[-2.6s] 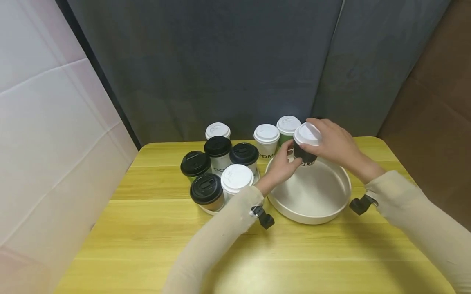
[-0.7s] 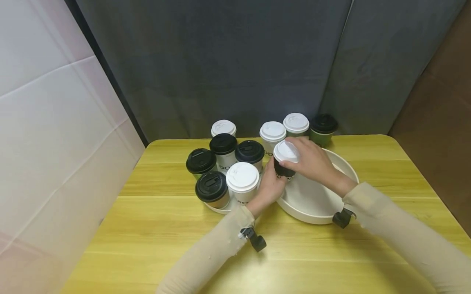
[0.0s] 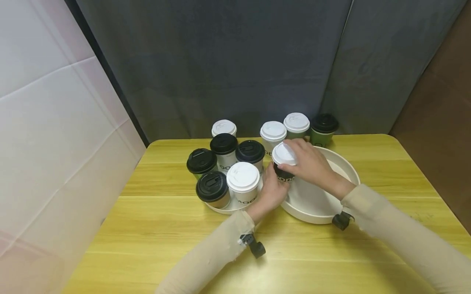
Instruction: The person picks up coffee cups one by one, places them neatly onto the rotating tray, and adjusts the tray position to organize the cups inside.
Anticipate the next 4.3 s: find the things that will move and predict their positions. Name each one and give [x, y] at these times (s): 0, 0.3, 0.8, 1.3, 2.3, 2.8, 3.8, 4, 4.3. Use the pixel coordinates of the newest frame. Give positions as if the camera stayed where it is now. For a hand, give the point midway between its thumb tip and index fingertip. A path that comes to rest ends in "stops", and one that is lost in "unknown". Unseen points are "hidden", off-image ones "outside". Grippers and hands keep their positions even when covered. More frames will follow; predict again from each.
left hand: [269, 171] [270, 182] [294, 213] [293, 218] [276, 207] [270, 202] [265, 195] [270, 191] [272, 163]
right hand: [271, 153] [276, 149] [307, 157] [314, 169] [309, 178] [303, 181] [299, 192] [297, 189] [288, 182]

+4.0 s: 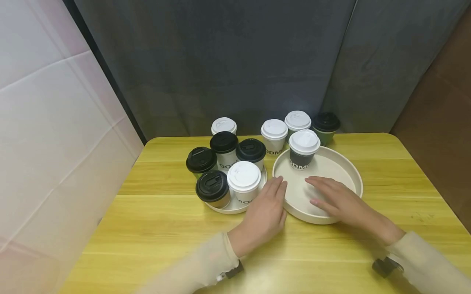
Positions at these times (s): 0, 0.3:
left hand: [272, 191] [274, 162]
right hand: [298, 189] [289, 182]

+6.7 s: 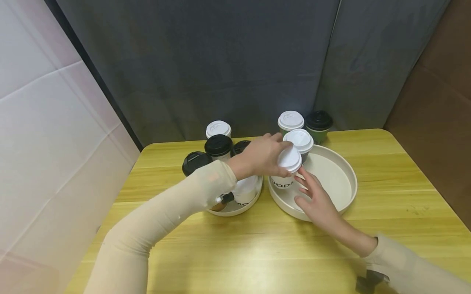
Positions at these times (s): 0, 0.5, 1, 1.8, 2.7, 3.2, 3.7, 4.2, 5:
left hand: [280, 160] [281, 167] [281, 166] [284, 159] [297, 223] [290, 220] [282, 216] [279, 215] [254, 172]
right hand: [286, 180] [286, 184] [287, 183] [304, 175] [335, 182] [334, 198] [325, 212] [312, 221] [295, 209]

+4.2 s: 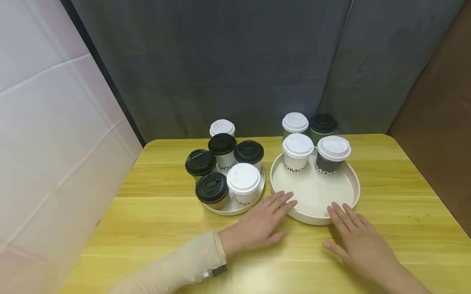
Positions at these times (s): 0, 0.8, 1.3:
left hand: [281, 215] [259, 171] [232, 128]
right hand: [314, 223] [298, 210] [278, 178]

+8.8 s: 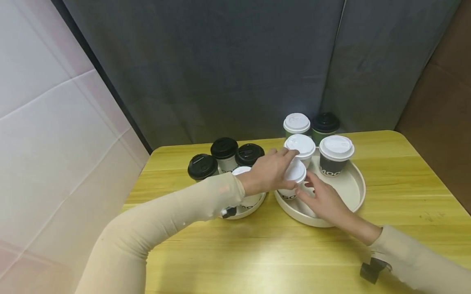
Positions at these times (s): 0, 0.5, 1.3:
left hand: [286, 167] [288, 160] [300, 220]
right hand: [288, 178] [293, 179] [324, 185]

